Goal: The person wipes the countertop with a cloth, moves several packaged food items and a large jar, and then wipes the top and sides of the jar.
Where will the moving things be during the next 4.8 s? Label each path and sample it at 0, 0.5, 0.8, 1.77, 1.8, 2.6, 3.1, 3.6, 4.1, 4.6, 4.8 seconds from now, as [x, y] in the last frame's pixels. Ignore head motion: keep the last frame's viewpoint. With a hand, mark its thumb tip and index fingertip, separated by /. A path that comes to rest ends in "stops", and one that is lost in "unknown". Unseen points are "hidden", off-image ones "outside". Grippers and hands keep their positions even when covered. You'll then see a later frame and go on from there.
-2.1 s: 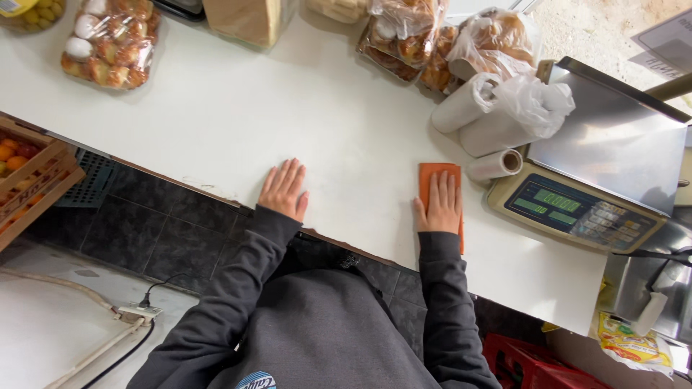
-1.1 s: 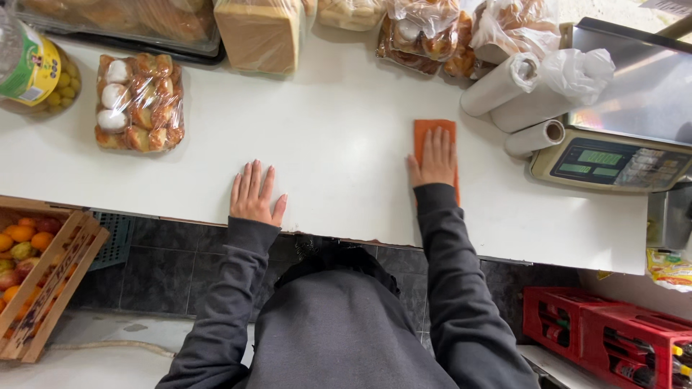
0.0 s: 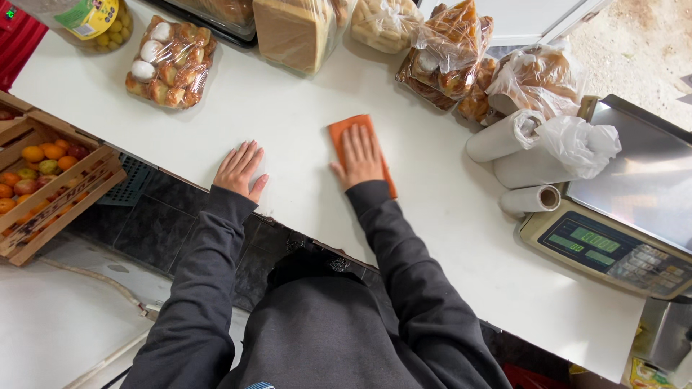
orange cloth: [361, 156] [399, 208] [413, 150] [351, 148] [341, 142] [280, 110] [229, 158] [246, 128] [383, 152] [320, 120] [319, 125]
left hand: [268, 176]/[262, 151] [268, 176]/[263, 151] [266, 176]/[261, 152] [192, 150]/[188, 128] [190, 150]/[188, 128] [134, 123]/[132, 99] [130, 123]/[130, 99] [128, 123]/[128, 99] [138, 126]/[134, 102] [162, 133]/[144, 108] [169, 138]/[142, 110]
right hand: [333, 164]/[350, 133] [368, 217]/[377, 185] [380, 149]/[400, 124] [322, 146]/[346, 122] [311, 141]/[334, 117] [253, 116]/[267, 86] [208, 175]/[210, 140] [223, 134]/[234, 103] [356, 139]/[378, 121] [296, 115]/[316, 91] [292, 126]/[306, 97]

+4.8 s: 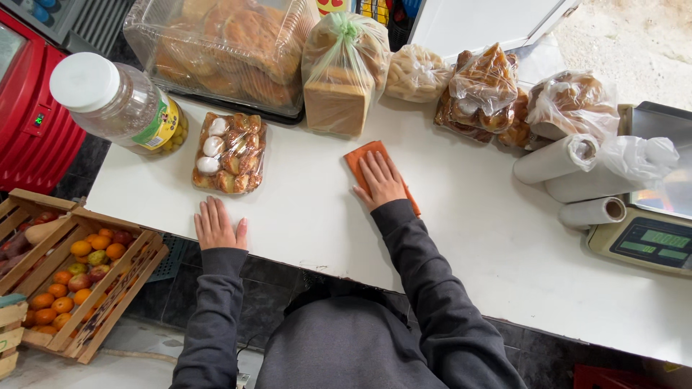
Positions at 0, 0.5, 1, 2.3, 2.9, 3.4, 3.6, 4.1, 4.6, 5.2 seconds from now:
orange cloth: [381, 179] [480, 201] [567, 268] [539, 284] [377, 250] [408, 257] [321, 238] [262, 239] [317, 242] [201, 237]
left hand: [246, 220]/[220, 200] [264, 218]/[229, 200] [271, 215]/[240, 201] [269, 217]/[238, 205] [243, 222]/[233, 207] [230, 226]/[227, 209] [227, 226]/[224, 209] [233, 227]/[229, 212] [342, 241]/[320, 207] [227, 219]/[195, 203]
right hand: [355, 186]/[363, 156] [448, 196]/[467, 174] [530, 255]/[552, 235] [508, 269]/[537, 253] [354, 255]/[365, 226] [387, 241]/[418, 229] [301, 233]/[322, 209] [317, 232]/[334, 205] [349, 233]/[361, 207] [350, 238]/[362, 211]

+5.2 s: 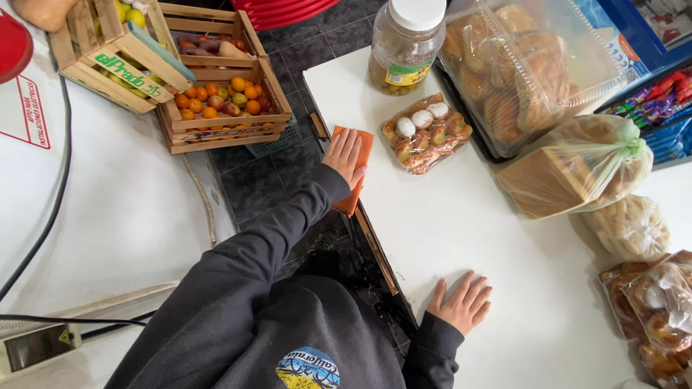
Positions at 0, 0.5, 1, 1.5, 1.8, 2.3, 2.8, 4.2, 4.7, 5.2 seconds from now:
orange cloth: [347, 168] [349, 153] [334, 100] [330, 72] [332, 78] [339, 137] [329, 87] [339, 47] [319, 49] [341, 92]
left hand: [372, 174]/[366, 143] [369, 147]/[357, 118] [353, 100]/[343, 69] [350, 77]/[346, 48] [353, 83]/[348, 52] [356, 146]/[360, 113] [350, 93]/[348, 63] [350, 54]/[366, 37] [326, 69]/[347, 50] [348, 114]/[368, 94]
right hand: [443, 282]/[472, 274] [443, 282]/[474, 274] [447, 254]/[477, 264] [444, 249]/[472, 264] [443, 249]/[471, 264] [440, 248]/[469, 266] [441, 246]/[472, 264] [373, 160]/[391, 174] [371, 153]/[391, 168] [388, 160]/[409, 169]

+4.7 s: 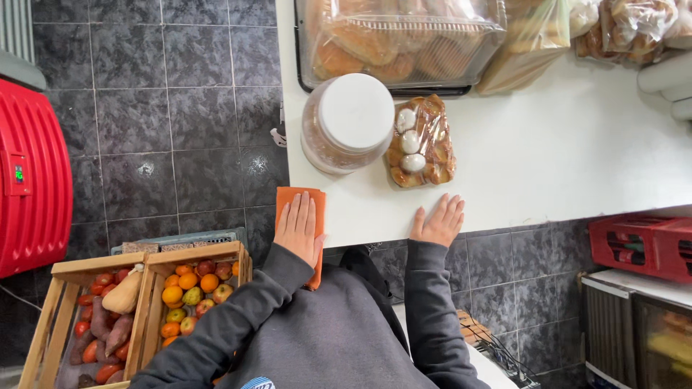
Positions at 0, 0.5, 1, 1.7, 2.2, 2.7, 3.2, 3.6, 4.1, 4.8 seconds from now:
orange cloth: [301, 232] [368, 225] [391, 210] [386, 209] [389, 202] [400, 202] [406, 204] [412, 167] [468, 163] [421, 162]
plastic-wrapped tray of small pastries, three white: [419, 142] [419, 142] [419, 142] [419, 146] [532, 149] [593, 110] [584, 93] [572, 95] stops
left hand: [326, 231]/[313, 199] [390, 224]/[380, 195] [421, 203]/[394, 169] [419, 206]/[397, 169] [421, 206]/[403, 168] [428, 198]/[410, 165] [419, 186]/[406, 167] [430, 153]/[415, 130] [492, 165]/[485, 135] [451, 162]/[437, 131]
right hand: [420, 209]/[447, 195] [451, 200]/[465, 183] [452, 161]/[459, 141] [443, 146]/[441, 129] [555, 156]/[544, 142] [605, 109]/[598, 104] [594, 100]/[588, 102] [582, 133]/[579, 126] [576, 156]/[587, 147] [535, 185]/[543, 181]

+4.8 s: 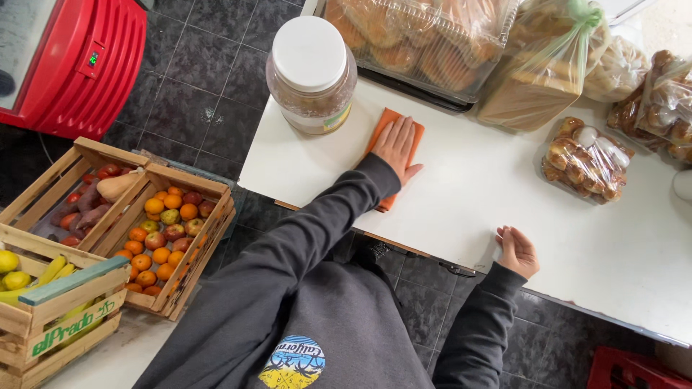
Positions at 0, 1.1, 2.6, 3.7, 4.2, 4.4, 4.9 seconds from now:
orange cloth: [391, 156] [406, 220] [476, 213] [434, 248] [487, 245] [416, 211] [403, 200]
left hand: [421, 169]/[417, 131] [268, 151]/[259, 131] [267, 149]/[254, 129] [269, 152]/[256, 130] stops
right hand: [503, 230]/[513, 230] [381, 211]/[406, 182] [457, 191]/[485, 179] [455, 244]/[449, 232] [491, 247]/[495, 227] [408, 208]/[427, 185] [382, 208]/[397, 178]

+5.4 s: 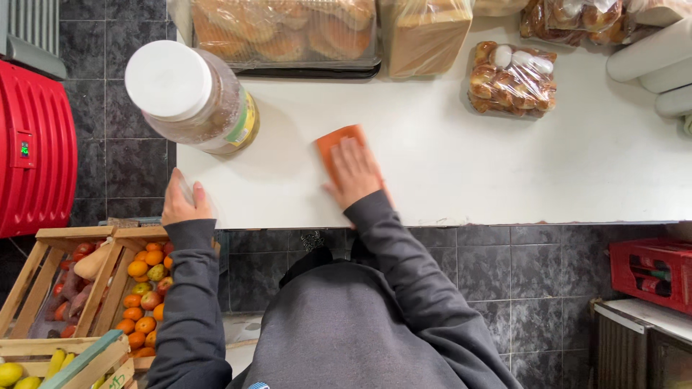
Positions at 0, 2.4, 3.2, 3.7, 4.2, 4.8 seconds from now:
orange cloth: [351, 169] [535, 179] [420, 173] [427, 146] [315, 168] [320, 145]
left hand: [195, 185]/[174, 172] [198, 191]/[180, 193] [204, 194]/[179, 191] [188, 186]/[189, 189] [185, 187]/[184, 189] [185, 188]/[183, 188]
right hand: [331, 179]/[344, 146] [512, 190]/[523, 159] [394, 175]/[414, 145] [396, 147]/[410, 119] [297, 176]/[301, 143] [297, 151]/[312, 123]

